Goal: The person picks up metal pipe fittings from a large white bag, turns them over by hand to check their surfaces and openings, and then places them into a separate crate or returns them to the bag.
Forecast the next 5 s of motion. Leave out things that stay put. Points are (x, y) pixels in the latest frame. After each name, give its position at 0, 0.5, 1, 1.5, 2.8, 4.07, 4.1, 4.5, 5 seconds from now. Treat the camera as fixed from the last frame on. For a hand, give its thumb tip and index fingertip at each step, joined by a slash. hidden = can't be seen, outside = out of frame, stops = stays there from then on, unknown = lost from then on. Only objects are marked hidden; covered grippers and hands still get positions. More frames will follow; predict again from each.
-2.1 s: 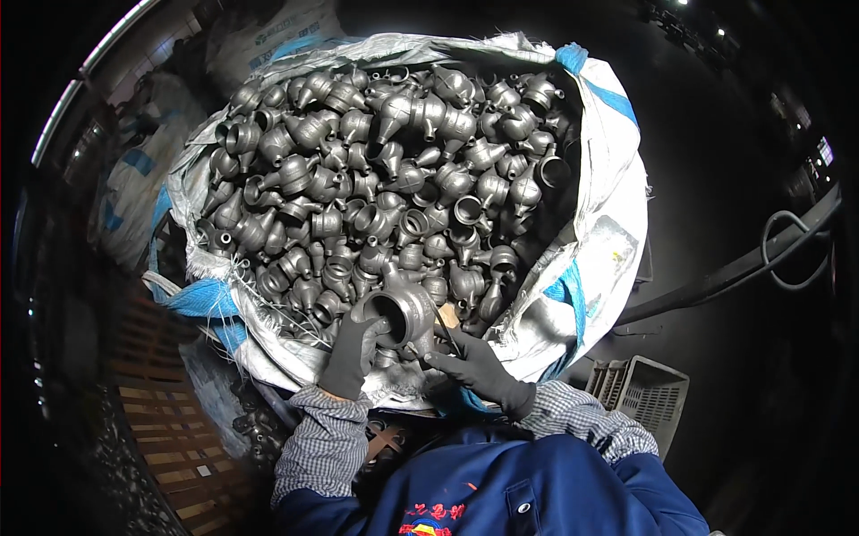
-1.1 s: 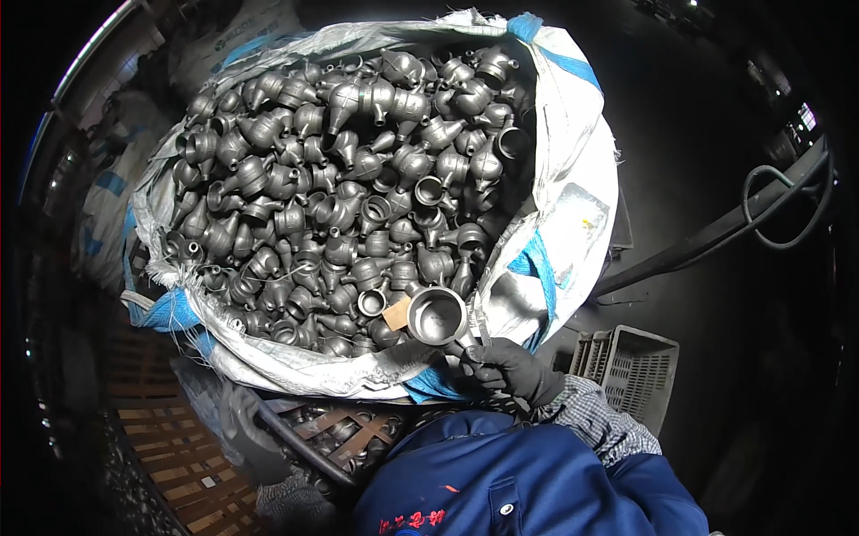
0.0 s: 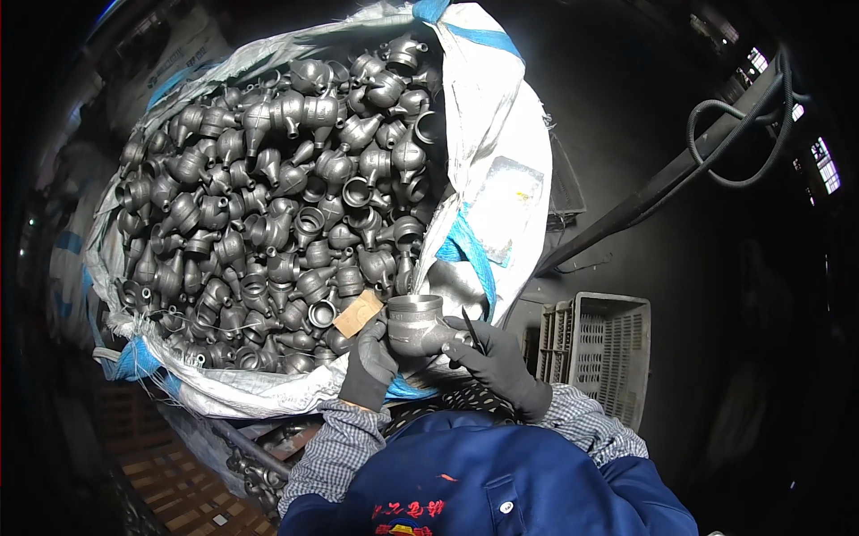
grey metal pipe fitting: (417, 327) (435, 331) (426, 320) (409, 308) (411, 307) (419, 311) (417, 311) stops
thin metal scraper blade: (471, 331) (466, 343) (465, 322) (422, 329) (427, 337) (440, 335) (437, 333) (433, 341) (424, 325)
left hand: (383, 317)/(390, 304) (397, 334)/(399, 308) (418, 345)/(419, 328) (404, 351)/(400, 319) (408, 359)/(404, 325) (414, 359)/(414, 331) (414, 358)/(414, 331) (413, 351)/(410, 323) (411, 348)/(405, 319)
right hand: (448, 347)/(445, 323) (453, 360)/(450, 327) (477, 348)/(463, 306) (459, 365)/(438, 332) (467, 361)/(443, 334) (462, 352)/(450, 334) (461, 353)/(449, 331) (465, 370)/(445, 343) (452, 372)/(431, 330)

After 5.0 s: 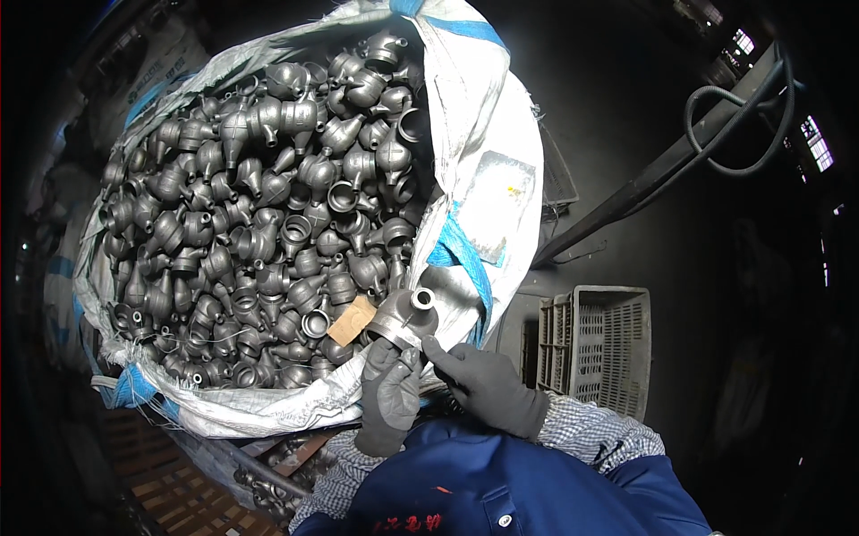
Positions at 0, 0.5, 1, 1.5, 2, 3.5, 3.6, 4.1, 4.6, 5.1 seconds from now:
grey metal pipe fitting: (405, 318) (401, 319) (400, 320) (399, 321) (402, 328) (434, 361) (434, 361) (434, 358) (424, 339) (398, 350)
thin metal scraper blade: (419, 336) (428, 348) (425, 348) (425, 343) (472, 355) (464, 346) (466, 342) (471, 324) hidden hidden
left hand: (407, 360)/(398, 330) (405, 364)/(397, 334) (403, 362)/(398, 332) (406, 363)/(400, 332) (401, 357)/(401, 339) (445, 385)/(427, 344) (444, 388)/(428, 344) (445, 385)/(425, 340) (361, 367)/(379, 349) (346, 358)/(348, 339)
right hand: (451, 382)/(426, 341) (467, 378)/(444, 349) (458, 378)/(437, 346) (463, 376)/(438, 341) (475, 376)/(458, 345) (444, 361)/(439, 338) (446, 364)/(439, 338) (443, 355)/(439, 333) (470, 307)/(462, 308) (442, 326)/(444, 346)

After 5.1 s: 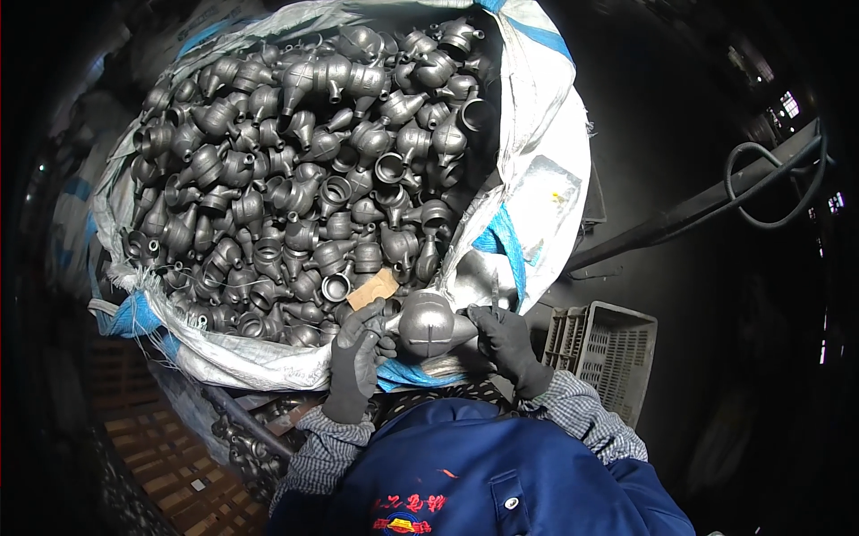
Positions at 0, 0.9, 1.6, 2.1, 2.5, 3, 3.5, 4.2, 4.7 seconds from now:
grey metal pipe fitting: (428, 324) (396, 336) (379, 337) (402, 313) (408, 309) (421, 311) (413, 315) (431, 305) (436, 302)
thin metal scraper blade: hidden hidden (433, 332) (458, 302) (476, 280) (516, 283) (521, 272) (548, 226) (557, 201)
left hand: (375, 323)/(379, 305) (337, 319)/(353, 307) (340, 308)/(356, 302) (412, 343)/(407, 319) (402, 337)/(400, 320) (413, 336)/(415, 323) (396, 321)/(402, 313) (419, 322)/(420, 310) (424, 320)/(423, 307)
right hand: (475, 309)/(471, 329) (448, 319)/(439, 334) (413, 352)/(415, 320) (432, 323)/(438, 319) (476, 316)/(478, 283) (522, 303)/(519, 281) (527, 295)/(526, 276) (554, 239)/(556, 229) (566, 213)/(563, 207)

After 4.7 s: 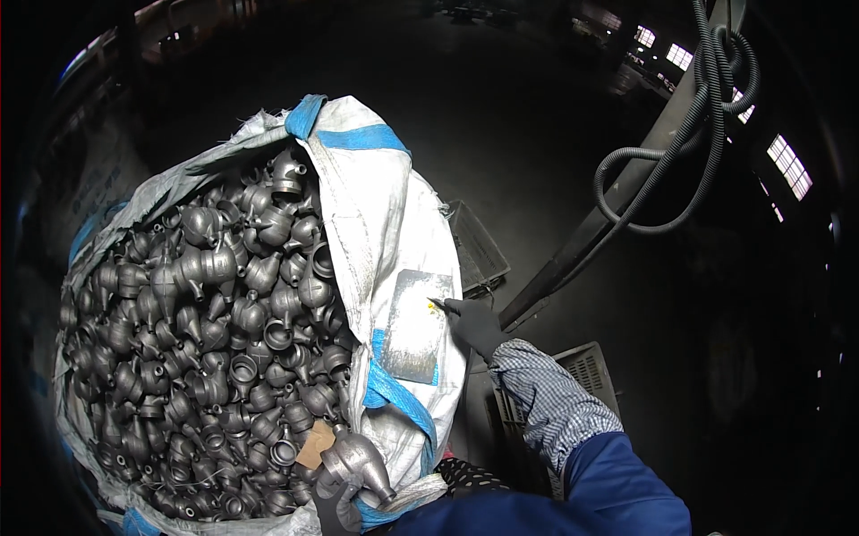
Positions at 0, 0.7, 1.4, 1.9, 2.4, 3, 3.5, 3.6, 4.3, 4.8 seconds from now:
grey metal pipe fitting: (356, 462) (351, 455) (332, 449) (327, 449) (326, 447) (324, 450) (329, 451) (333, 451) (354, 460) (371, 451)
thin metal scraper blade: (438, 304) (428, 305) (359, 464) (345, 460) (345, 459) (347, 455) (351, 469) (356, 464) (372, 428) (403, 405)
left hand: (352, 481)/(347, 470) (350, 477)/(342, 462) (352, 484)/(338, 460) (351, 480)/(334, 458) (351, 478)/(330, 450) (351, 478)/(330, 454) (354, 479)/(336, 453) (358, 480)/(340, 455) (341, 468)/(340, 458) (365, 464)/(364, 458)
right hand: (450, 314)/(447, 306) (443, 308)/(435, 305) (402, 476)/(368, 459) (392, 472)/(354, 457) (393, 466)/(350, 458) (389, 463)/(353, 452) (387, 474)/(359, 466) (394, 466)/(362, 461) (402, 445)/(381, 432) (407, 424)/(394, 413)

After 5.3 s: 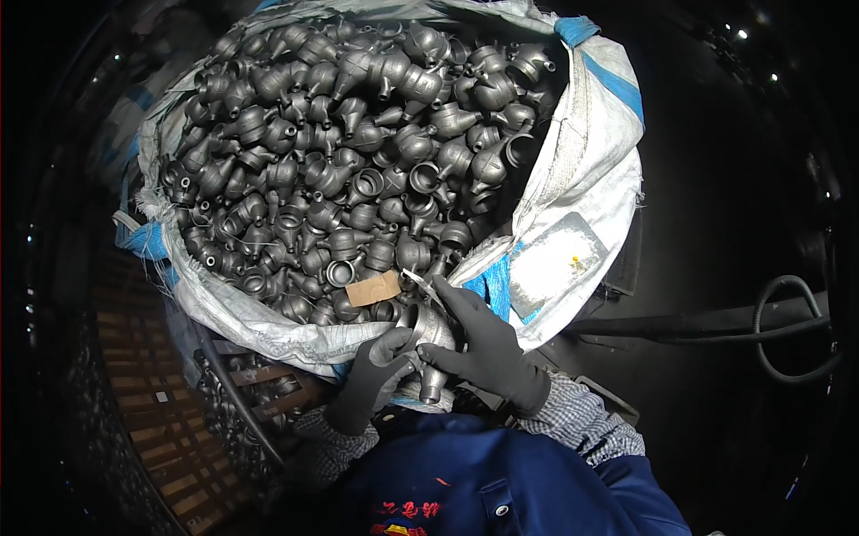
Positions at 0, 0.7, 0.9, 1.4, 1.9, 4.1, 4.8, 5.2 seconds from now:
grey metal pipe fitting: (432, 343) (408, 334) (394, 337) (378, 348) (353, 344) hidden hidden hidden
grey metal pipe fitting: (325, 176) (325, 176) (325, 176) (325, 176) (325, 176) (325, 176) (326, 185) (309, 254)
thin metal scraper blade: (420, 283) (402, 268) (407, 269) (412, 288) (416, 298) (373, 321) (429, 326) (402, 292)
left hand: (417, 361)/(417, 337) (393, 354)/(398, 331) (381, 355)/(388, 338) (353, 357)/(358, 344) (301, 370)/(309, 336) (238, 259)/(233, 245) (326, 217)/(313, 206) (276, 259)/(288, 251)
right hand: (427, 354)/(439, 277) (409, 334)/(415, 271) (401, 314)/(408, 275) (404, 313)/(392, 312) (398, 319)/(386, 314) (372, 341)/(360, 339) (420, 344)/(412, 341) (385, 306)/(383, 296)

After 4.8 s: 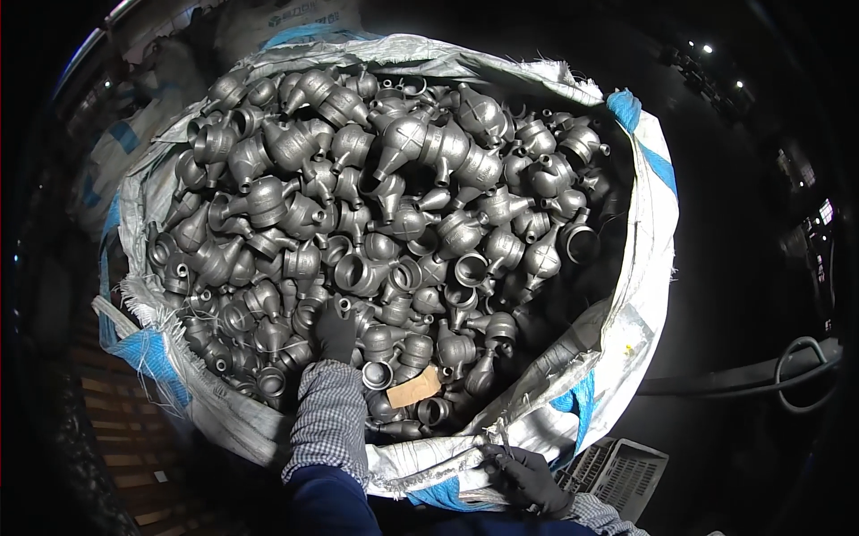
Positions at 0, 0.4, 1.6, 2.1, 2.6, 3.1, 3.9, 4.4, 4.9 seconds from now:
grey metal pipe fitting: (357, 275) (379, 387) (434, 472) (450, 467) (467, 474) (471, 482) (462, 492) (455, 493) (432, 483)
thin metal scraper blade: (505, 437) (489, 416) (494, 474) (512, 465) (524, 442) (516, 443) (507, 432) (508, 428) (485, 455)
left hand: (353, 308)/(337, 295) (323, 381)/(333, 367) (380, 427)/(421, 415) (395, 435)/(421, 412) (405, 453)/(408, 418) (411, 471)/(420, 429) (416, 475)/(413, 438) (387, 480)/(412, 447) (388, 476)/(394, 440)
right hand: (500, 457)/(486, 451) (476, 434)/(464, 419) (472, 508)/(457, 479) (486, 493)/(481, 465) (503, 470)/(492, 454) (495, 475)/(486, 461) (502, 460)/(483, 482) (503, 457)/(483, 460) (510, 485)/(497, 454)

